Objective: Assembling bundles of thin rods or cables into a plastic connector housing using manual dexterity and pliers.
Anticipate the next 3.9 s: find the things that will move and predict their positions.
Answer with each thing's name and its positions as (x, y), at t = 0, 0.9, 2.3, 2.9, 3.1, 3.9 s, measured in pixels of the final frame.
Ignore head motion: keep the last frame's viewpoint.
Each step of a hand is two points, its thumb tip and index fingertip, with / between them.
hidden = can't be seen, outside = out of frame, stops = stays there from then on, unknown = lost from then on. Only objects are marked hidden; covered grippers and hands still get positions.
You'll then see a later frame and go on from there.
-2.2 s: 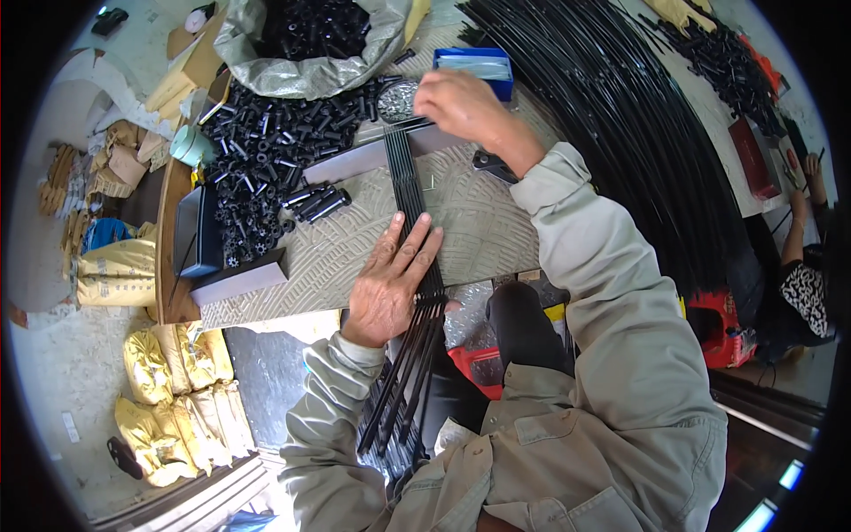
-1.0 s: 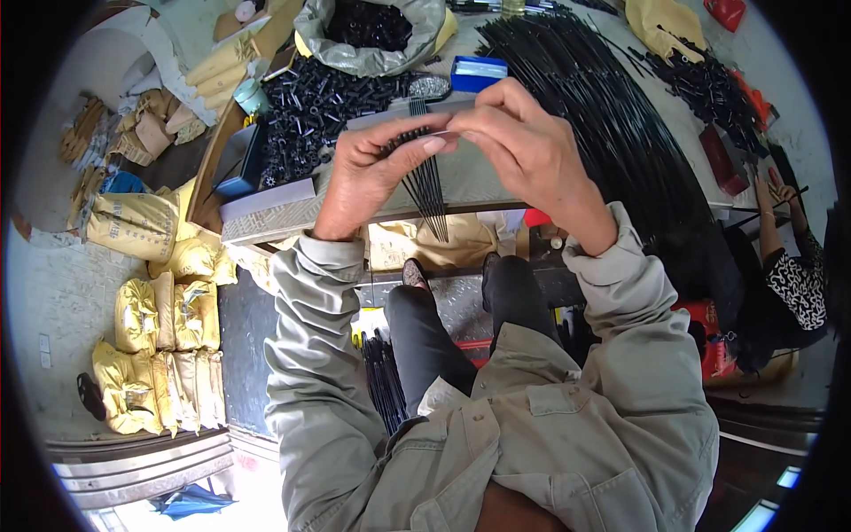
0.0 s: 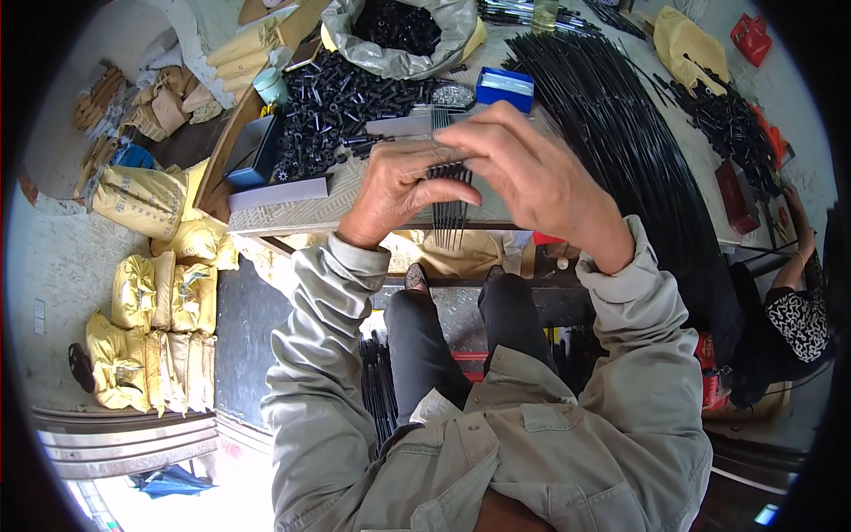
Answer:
bundle of thin black rods: (448, 186) (569, 341) (491, 346) (481, 412) (480, 412) (402, 447)
thin metal wire: hidden hidden (458, 331) (482, 302) (476, 299) hidden
thin metal wire: hidden hidden (467, 334) (470, 292) (459, 291) hidden
left hand: (468, 199)/(465, 162) (480, 292)/(450, 259) (484, 342)/(511, 335) (494, 306)/(502, 300) (489, 302)/(495, 297) (365, 422)/(374, 413)
right hand: (463, 169)/(457, 153) (717, 466)/(709, 458) (510, 315)/(494, 306) (418, 303)/(415, 297) (424, 270)/(422, 262) (430, 435)/(423, 422)

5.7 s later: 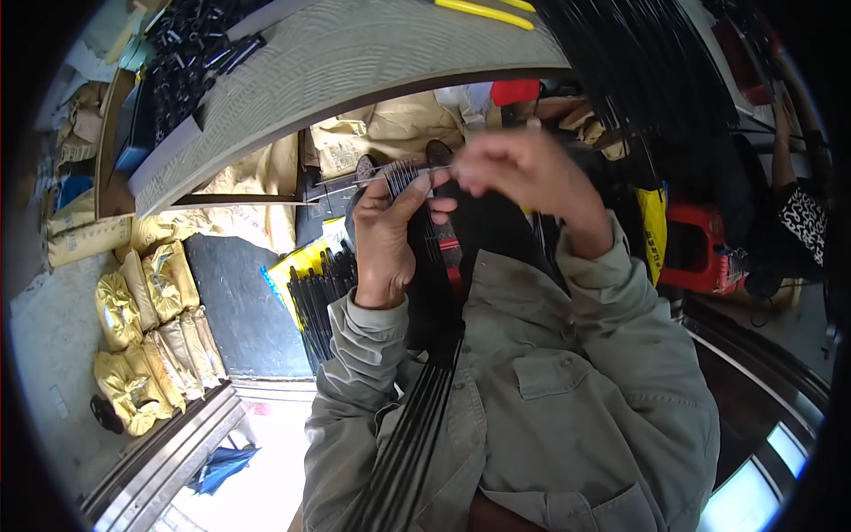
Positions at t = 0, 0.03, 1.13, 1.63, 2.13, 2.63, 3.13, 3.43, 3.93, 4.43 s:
bundle of thin black rods: (443, 339) (445, 340) (440, 353) (440, 355) (440, 357) (440, 355) (440, 359) (426, 360) (408, 334) (397, 293)
thin metal wire: (386, 176) (388, 177) (400, 190) (385, 192) (394, 190) (391, 191) (390, 193) (385, 180) (370, 196) (362, 165)
thin metal wire: (386, 170) (388, 170) (395, 183) (379, 187) (388, 185) (384, 185) (387, 187) (382, 175) (365, 189) (357, 159)
left hand: (424, 171)/(424, 158) (428, 176)/(428, 161) (419, 197)/(415, 183) (415, 195)/(415, 181) (416, 193)/(414, 180) (412, 190)/(412, 179) (409, 195)/(410, 184) (406, 195)/(413, 181) (388, 213)/(395, 195) (373, 185)/(384, 176)
right hand: (444, 190)/(448, 188) (439, 164)/(442, 161) (335, 197)/(355, 183) (334, 195)/(344, 185) (343, 195)/(350, 185) (336, 198)/(324, 197) (357, 195)/(343, 193) (421, 155)/(422, 152) (326, 41)/(332, 32) (263, 57)/(259, 45)

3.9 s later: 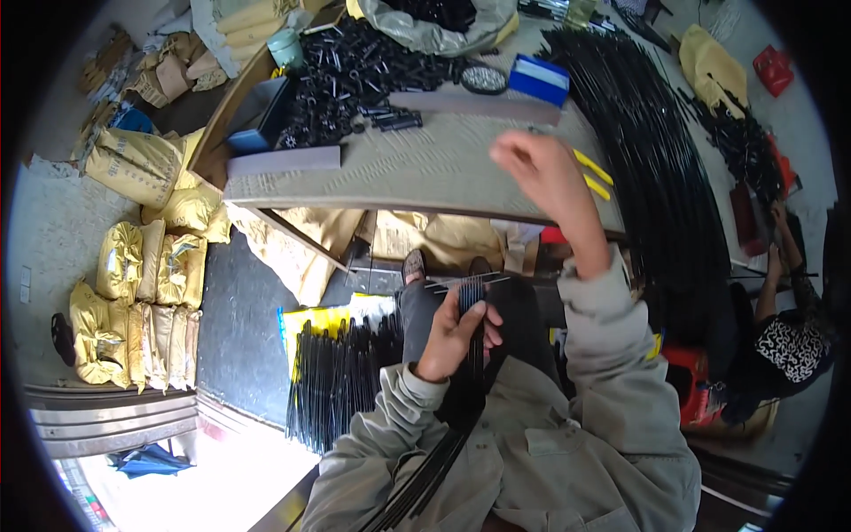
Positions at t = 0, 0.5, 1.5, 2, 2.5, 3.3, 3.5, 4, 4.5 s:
bundle of thin black rods: (465, 399) (462, 366) (484, 397) (503, 415) (516, 410) (517, 414) (515, 418) (508, 422) (506, 424)
thin metal wire: (472, 285) (465, 259) (496, 272) (528, 297) (535, 314) stops
thin metal wire: (469, 278) (462, 252) (503, 277) (527, 292) (526, 309) (529, 313) (530, 312) stops
short black plastic hub: hidden hidden (490, 254) (535, 277) (523, 294) (519, 299) (515, 301) (513, 308) (512, 311)
long black plastic connector sleeve: hidden hidden (518, 236) (565, 256) (548, 253) (534, 260) (531, 261) (526, 268) (531, 269)
left hand: (483, 302)/(489, 290) (471, 277)/(478, 273) (478, 280)/(491, 282) (502, 308)/(512, 314) (517, 332)/(513, 314) (522, 336)/(508, 306) (521, 336)/(507, 310) (519, 330)/(504, 317) (516, 330)/(502, 307)
right hand: (498, 160)/(501, 154) (412, 130)/(414, 118) (491, 247)/(477, 235) (537, 270)/(525, 266) (519, 277)/(519, 272) (501, 281)/(529, 277) (495, 280)/(527, 278) (489, 290)/(530, 280) (506, 280)/(525, 283)

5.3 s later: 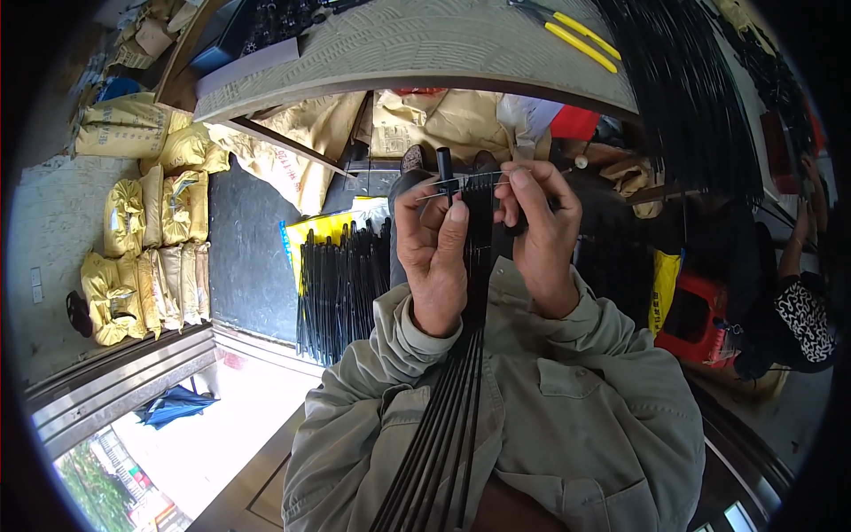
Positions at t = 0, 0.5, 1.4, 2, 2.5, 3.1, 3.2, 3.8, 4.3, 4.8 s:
thin metal wire: (468, 188) (466, 187) (447, 196) (483, 182) (489, 190) (472, 189) (471, 190) (448, 194) (463, 189) (430, 199)
thin metal wire: (468, 177) (471, 175) (448, 189) (483, 175) (485, 182) (469, 184) (469, 184) (442, 189) (463, 185) (427, 192)
short black plastic hub: (445, 173) (436, 178) (416, 183) (451, 172) (462, 175) hidden hidden hidden hidden hidden
long black plastic connector sleeve: (513, 223) (506, 208) (487, 231) (576, 155) (450, 114) (452, 134) (453, 135) (449, 142) (427, 148) (373, 168)
left hand: (459, 211)/(441, 185) (438, 209)/(421, 183) (417, 208)/(416, 188) (443, 199)/(451, 188) (462, 200)/(457, 185) (454, 200)/(444, 178) (452, 199)/(441, 174) (456, 202)/(444, 174) (426, 207)/(432, 187) (383, 221)/(403, 189)
right hand: (518, 173)/(504, 167) (459, 215)/(460, 206) (442, 225)/(440, 214) (605, 110)/(560, 94) (438, 127)/(414, 84) (423, 162)/(439, 113) (417, 158)/(443, 111) (407, 156)/(446, 117) (446, 202)/(492, 125) (423, 224)/(427, 228)

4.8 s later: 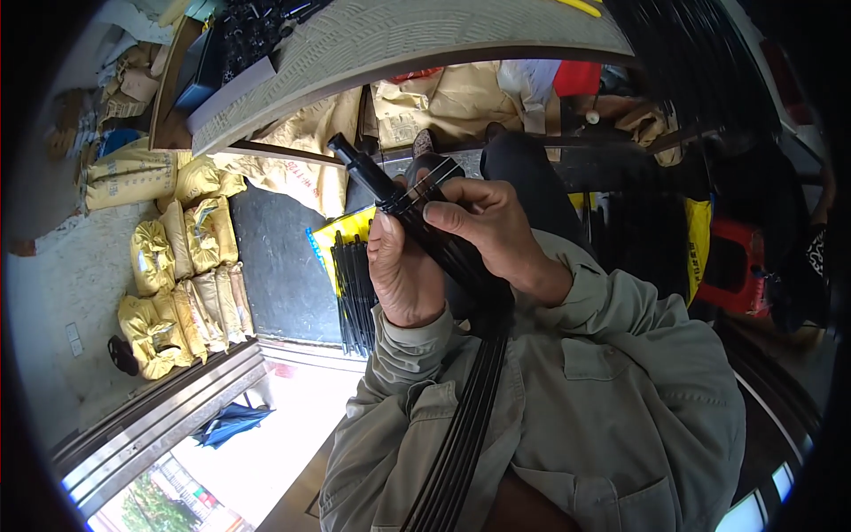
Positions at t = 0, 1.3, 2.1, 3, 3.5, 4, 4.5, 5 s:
bundle of thin black rods: (492, 326) (501, 326) (505, 321) (355, 228) (323, 242) (333, 252) stops
thin metal wire: (428, 186) (426, 194) (399, 205) (425, 204) (379, 208) hidden hidden hidden
thin metal wire: (424, 180) (417, 187) (389, 199) (418, 196) (374, 204) hidden hidden hidden
long black plastic connector sleeve: (364, 168) (357, 176) (338, 187) (336, 166) (316, 204) (316, 210) stops
left hand: (384, 219)/(400, 182) (382, 234)/(397, 182) (367, 238)/(384, 188) (399, 281)/(352, 190) (346, 233)/(334, 216) (351, 240)/(341, 220) (342, 238)/(339, 219) (345, 245)/(342, 222)
right hand: (426, 214)/(432, 216) (427, 226)/(427, 217) (415, 230)/(417, 230) (413, 209)/(412, 193) (375, 233)/(380, 224) (372, 234)/(378, 226) (375, 242)/(383, 231) (376, 234)/(381, 226)

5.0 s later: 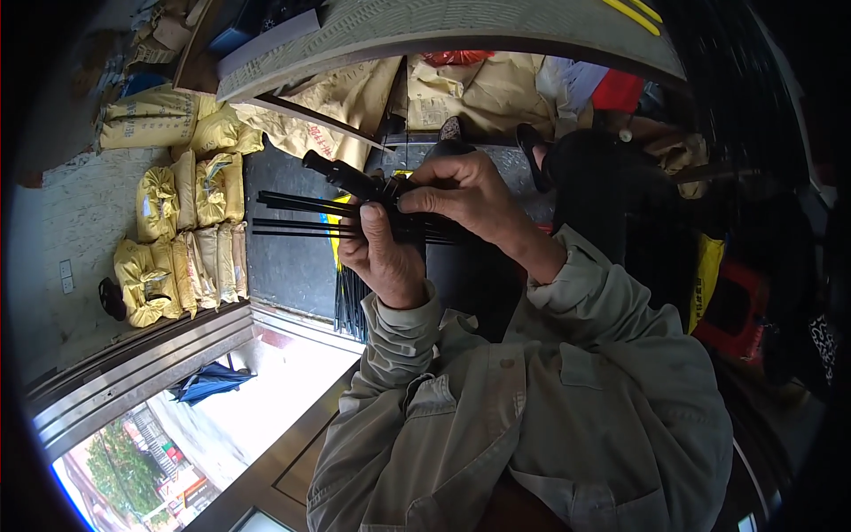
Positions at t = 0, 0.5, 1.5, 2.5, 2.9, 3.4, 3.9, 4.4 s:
bundle of thin black rods: (352, 219) (355, 215) (355, 235) (396, 179) (419, 221) (452, 263) (458, 250) (425, 221)
thin metal wire: hidden hidden (411, 215) (465, 190) (480, 244) (509, 266) (508, 260) (481, 227)
thin metal wire: hidden hidden (409, 211) (469, 181) (487, 235) (500, 245) (514, 256) hidden
long black plastic connector sleeve: (339, 174) (343, 185) (341, 215) (417, 163) (451, 220) (480, 255) (486, 244) (452, 215)
yellow-handled pliers: (633, 13) (633, 13) (633, 13) outside (539, 161) (570, 200) (578, 206) (566, 158)
left hand: (366, 210)/(366, 186) (366, 208)/(379, 180) (362, 240)/(404, 197) (473, 190)/(458, 175) (487, 237)/(469, 218) (498, 261)/(487, 235) (499, 254)/(491, 218) (482, 216)/(468, 195)
right hand: (401, 205)/(408, 198) (409, 222)/(416, 209) (414, 229)/(428, 209) outside (588, 158)/(575, 162) (630, 161)/(618, 148) (633, 164)/(619, 143) (584, 139)/(575, 126)

